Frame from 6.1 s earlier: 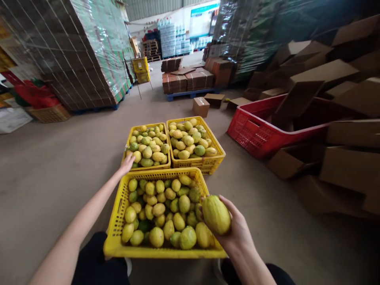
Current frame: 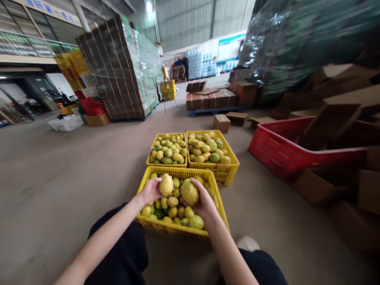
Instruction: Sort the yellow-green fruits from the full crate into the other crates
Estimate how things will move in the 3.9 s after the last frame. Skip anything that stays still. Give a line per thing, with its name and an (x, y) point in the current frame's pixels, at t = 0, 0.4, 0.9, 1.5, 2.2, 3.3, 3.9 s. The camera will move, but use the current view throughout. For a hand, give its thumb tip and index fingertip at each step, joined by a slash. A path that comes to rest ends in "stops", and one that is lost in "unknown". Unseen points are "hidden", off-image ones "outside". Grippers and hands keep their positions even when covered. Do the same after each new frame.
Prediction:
small yellow fruit: (166, 185) (164, 196) (163, 195) (162, 194) (158, 195) (164, 195) (157, 189)
large yellow-green fruit: (190, 192) (182, 199) (179, 200) (177, 197) (172, 198) (180, 202) (182, 193)
left hand: (164, 179)/(170, 178) (161, 183)/(167, 186) (161, 183)/(164, 182) (160, 182)/(163, 183) (155, 181)/(157, 182) (164, 181)/(163, 181) (155, 179)/(155, 179)
right hand: (189, 177)/(191, 180) (179, 186)/(179, 189) (177, 186)/(176, 189) (175, 186)/(172, 187) (173, 186)/(170, 188) (182, 188)/(178, 191) (186, 182)/(182, 184)

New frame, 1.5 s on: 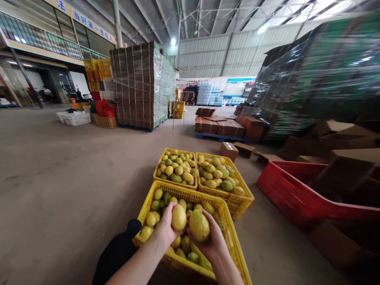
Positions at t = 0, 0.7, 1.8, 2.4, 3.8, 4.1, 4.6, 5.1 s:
small yellow fruit: (179, 218) (174, 217) (183, 220) (176, 210) (174, 191) (169, 186) (172, 186) (173, 187)
large yellow-green fruit: (199, 226) (193, 226) (201, 233) (207, 223) (204, 198) (202, 201) (204, 204) (210, 199)
left hand: (177, 202)/(180, 204) (172, 200)/(175, 201) (183, 203)/(185, 202) (174, 197)/(175, 198) (174, 182)/(179, 184) (164, 179)/(175, 180) (168, 177)/(175, 178) (168, 179)/(177, 177)
right hand: (197, 211)/(193, 212) (194, 211)/(191, 213) (204, 216)/(200, 219) (211, 210)/(207, 211) (209, 188)/(203, 188) (208, 191)/(196, 190) (208, 194)/(199, 190) (216, 193)/(204, 187)

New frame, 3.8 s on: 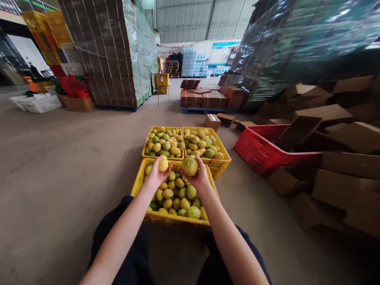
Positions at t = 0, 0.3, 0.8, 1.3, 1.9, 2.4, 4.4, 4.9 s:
small yellow fruit: (163, 164) (157, 161) (160, 160) (161, 161) (162, 161) (159, 155) hidden hidden
large yellow-green fruit: (190, 165) (189, 168) (190, 170) (195, 165) (193, 165) (193, 161) (178, 172) (170, 170)
left hand: (161, 157)/(167, 158) (151, 155)/(162, 155) (154, 152)/(162, 152) (155, 154)/(164, 152) (156, 157)/(165, 155) (168, 157)/(156, 148) unknown
right hand: (195, 156)/(189, 157) (193, 159)/(183, 160) (194, 161)/(185, 160) (200, 159)/(190, 156) (199, 161)/(190, 160) (184, 165)/(199, 153) (183, 163)/(182, 167) (177, 164)/(174, 164)

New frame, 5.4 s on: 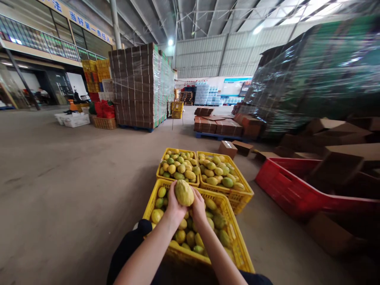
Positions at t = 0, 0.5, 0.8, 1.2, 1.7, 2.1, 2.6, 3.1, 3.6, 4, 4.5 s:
small yellow fruit: hidden (202, 194) (201, 192) (205, 188) (211, 195) (224, 195) (237, 200) (234, 196) (225, 196) (217, 192) (197, 193)
large yellow-green fruit: (184, 193) (176, 189) (175, 177) (171, 179) (163, 180) (163, 181) (163, 178) (175, 176) (176, 181) (174, 180) (179, 192)
left hand: (175, 181)/(181, 184) (169, 178)/(177, 178) (167, 174)/(174, 170) (165, 174)/(175, 170) (156, 172)/(165, 172) (158, 177)/(165, 169) (156, 174)/(164, 166) (172, 175)/(177, 167) (171, 176)/(174, 167) (167, 174)/(173, 170) (173, 183)/(177, 176)
right hand: (188, 186)/(186, 187) (203, 187)/(200, 186) (204, 183)/(200, 182) (208, 186)/(204, 181) (215, 189)/(209, 184) (231, 188)/(220, 184) (245, 194)/(236, 187) (239, 196)/(233, 185) (231, 193)/(227, 187) (222, 190)/(217, 185) (196, 188)/(195, 182)

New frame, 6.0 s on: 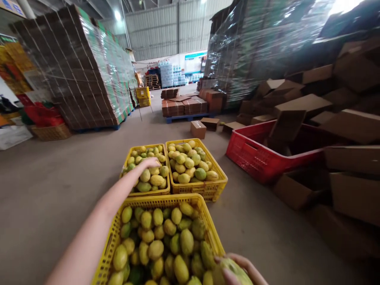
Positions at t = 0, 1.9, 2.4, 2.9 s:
left hand: (151, 155)/(153, 161) (119, 265)/(122, 250) unknown

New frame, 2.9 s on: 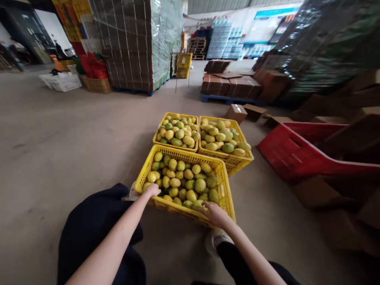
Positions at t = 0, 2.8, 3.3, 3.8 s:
oblong yellow fruit: hidden (245, 191) (244, 190) (218, 181)
left hand: (159, 192)/(159, 194) (178, 187)/(174, 179) unknown

